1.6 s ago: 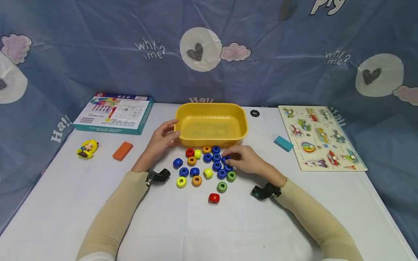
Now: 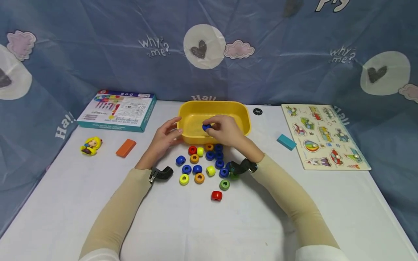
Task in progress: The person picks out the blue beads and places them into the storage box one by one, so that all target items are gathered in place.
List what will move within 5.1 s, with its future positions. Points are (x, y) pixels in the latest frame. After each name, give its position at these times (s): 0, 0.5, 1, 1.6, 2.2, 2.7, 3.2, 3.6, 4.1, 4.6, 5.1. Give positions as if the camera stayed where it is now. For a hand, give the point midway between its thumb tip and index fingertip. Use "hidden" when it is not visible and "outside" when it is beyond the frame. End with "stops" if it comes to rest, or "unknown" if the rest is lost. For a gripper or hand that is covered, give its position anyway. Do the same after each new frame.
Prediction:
blue bead: (207, 127) (188, 132) stops
blue bead: (229, 166) (229, 166) (229, 166) (229, 166) (231, 166) (219, 137) (198, 131) stops
right hand: (200, 128) (186, 131) (195, 128) (228, 165) (225, 168) (213, 139) (192, 131) (192, 130) (209, 137) (219, 174) (219, 174)

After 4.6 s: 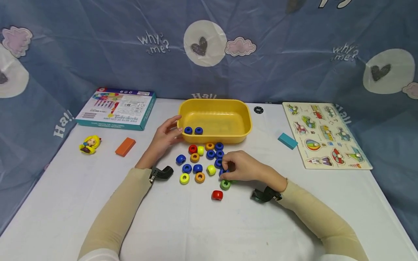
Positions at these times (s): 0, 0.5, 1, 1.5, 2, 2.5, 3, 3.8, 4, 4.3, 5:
blue bead: (223, 173) (224, 172) (221, 149) (199, 120) (194, 124) stops
blue bead: (180, 159) (180, 159) (180, 159) (180, 159) (180, 159) (180, 159) (180, 159) (178, 157) (184, 138) (202, 121) (204, 126)
right hand: (220, 174) (219, 174) (216, 153) (193, 120) (187, 124) (176, 128) (172, 156) (171, 156) (177, 139) (198, 123) (201, 126)

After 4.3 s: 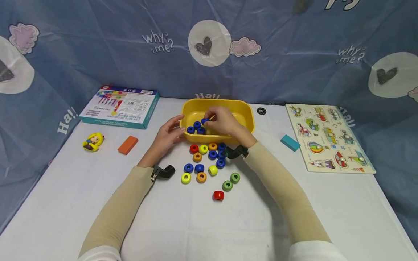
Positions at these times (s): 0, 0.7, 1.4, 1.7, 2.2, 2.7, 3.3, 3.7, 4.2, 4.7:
blue bead: (189, 168) (189, 168) (189, 168) (188, 168) (189, 167) (204, 125) (215, 131) stops
red bead: (218, 196) (218, 196) (218, 196) (217, 201) (215, 213) stops
right hand: (200, 123) (204, 126) (192, 142) (179, 167) (181, 171) (195, 127) (210, 128) (209, 129) (213, 125) (220, 150)

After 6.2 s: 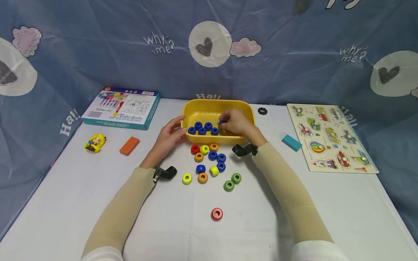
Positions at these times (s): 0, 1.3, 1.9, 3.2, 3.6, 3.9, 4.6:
blue bead: (221, 158) (221, 158) (222, 157) (226, 131) stops
right hand: (216, 123) (219, 155) (218, 159) (222, 130) (222, 125) (217, 156) (213, 166)

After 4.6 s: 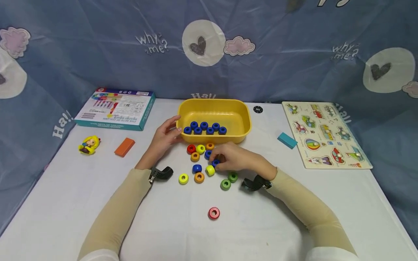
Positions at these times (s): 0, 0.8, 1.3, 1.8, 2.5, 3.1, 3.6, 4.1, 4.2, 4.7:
blue bead: (216, 164) (226, 123) stops
blue bead: (208, 154) (208, 154) (208, 154) (208, 154) (210, 157) (210, 148) (229, 125) (231, 127) stops
right hand: (209, 166) (219, 122) (220, 123) (211, 123) (207, 160) (206, 149) (221, 127) (226, 126) (225, 127) (220, 125)

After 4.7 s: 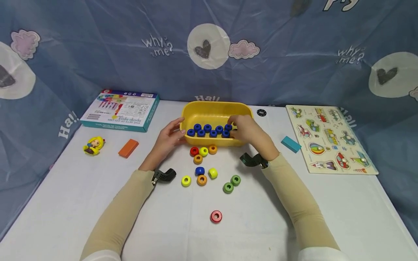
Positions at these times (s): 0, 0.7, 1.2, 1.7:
blue bead: (200, 171) (198, 171) (197, 171) (231, 116)
right hand: (224, 127) (191, 175) (191, 172) (224, 117)

